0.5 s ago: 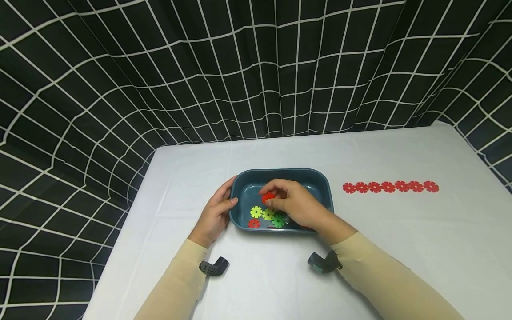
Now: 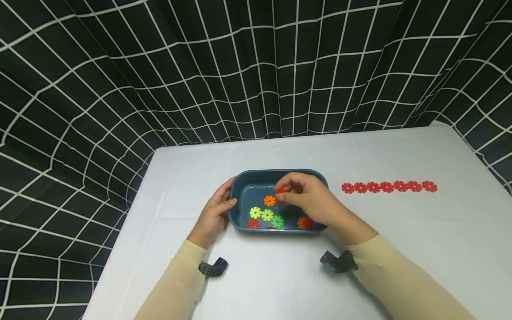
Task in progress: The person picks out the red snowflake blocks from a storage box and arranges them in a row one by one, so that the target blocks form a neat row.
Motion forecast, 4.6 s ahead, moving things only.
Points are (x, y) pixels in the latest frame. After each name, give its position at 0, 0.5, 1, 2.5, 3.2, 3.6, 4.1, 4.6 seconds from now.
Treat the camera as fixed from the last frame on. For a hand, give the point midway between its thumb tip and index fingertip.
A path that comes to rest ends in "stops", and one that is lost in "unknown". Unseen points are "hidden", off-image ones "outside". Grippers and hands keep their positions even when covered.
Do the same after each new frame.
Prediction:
red snowflake block: (282, 193) (311, 185) (357, 174) (454, 169) (449, 185) (444, 185) stops
right hand: (281, 195) (312, 181) (360, 167) (460, 164) (458, 178) (458, 180) (455, 181) (460, 180)

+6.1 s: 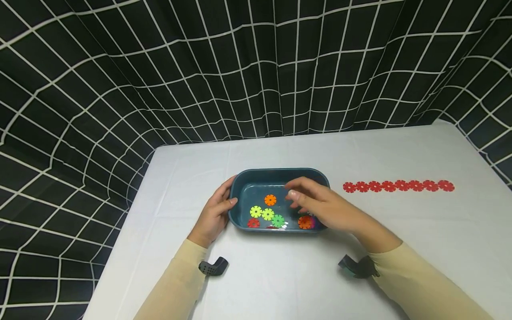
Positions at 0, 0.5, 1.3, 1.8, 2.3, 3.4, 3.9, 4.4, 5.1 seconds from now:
red snowflake block: (272, 228) (272, 228) (251, 222) (249, 219) (248, 210) (278, 191) (314, 190) (363, 183) (441, 168)
right hand: (293, 193) (262, 206) (253, 220) (252, 219) (251, 209) (280, 190) (317, 187) (367, 179) (447, 162)

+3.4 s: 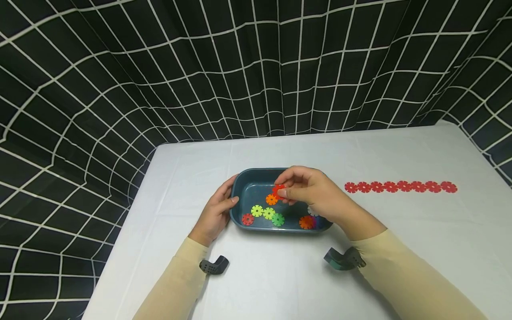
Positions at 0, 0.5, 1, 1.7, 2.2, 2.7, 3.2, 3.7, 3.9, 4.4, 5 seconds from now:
red snowflake block: (280, 191) (316, 190) (366, 184) (445, 169) (470, 182) (465, 186) stops
right hand: (282, 189) (319, 187) (369, 179) (450, 163) (483, 175) (476, 184) (484, 182) (494, 162) (490, 155) (429, 144) (334, 160)

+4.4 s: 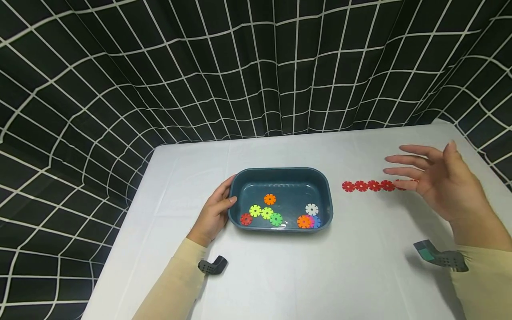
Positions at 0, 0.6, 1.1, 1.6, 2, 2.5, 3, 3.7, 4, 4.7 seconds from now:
red snowflake block: (245, 219) (245, 219) (245, 219) (245, 219) (243, 221) (242, 218) (241, 213) (256, 200) (271, 195) (325, 182)
right hand: (424, 143) (330, 159) (269, 181) (250, 192) (241, 197) (244, 219) (244, 211) (259, 198) (275, 193) (329, 179)

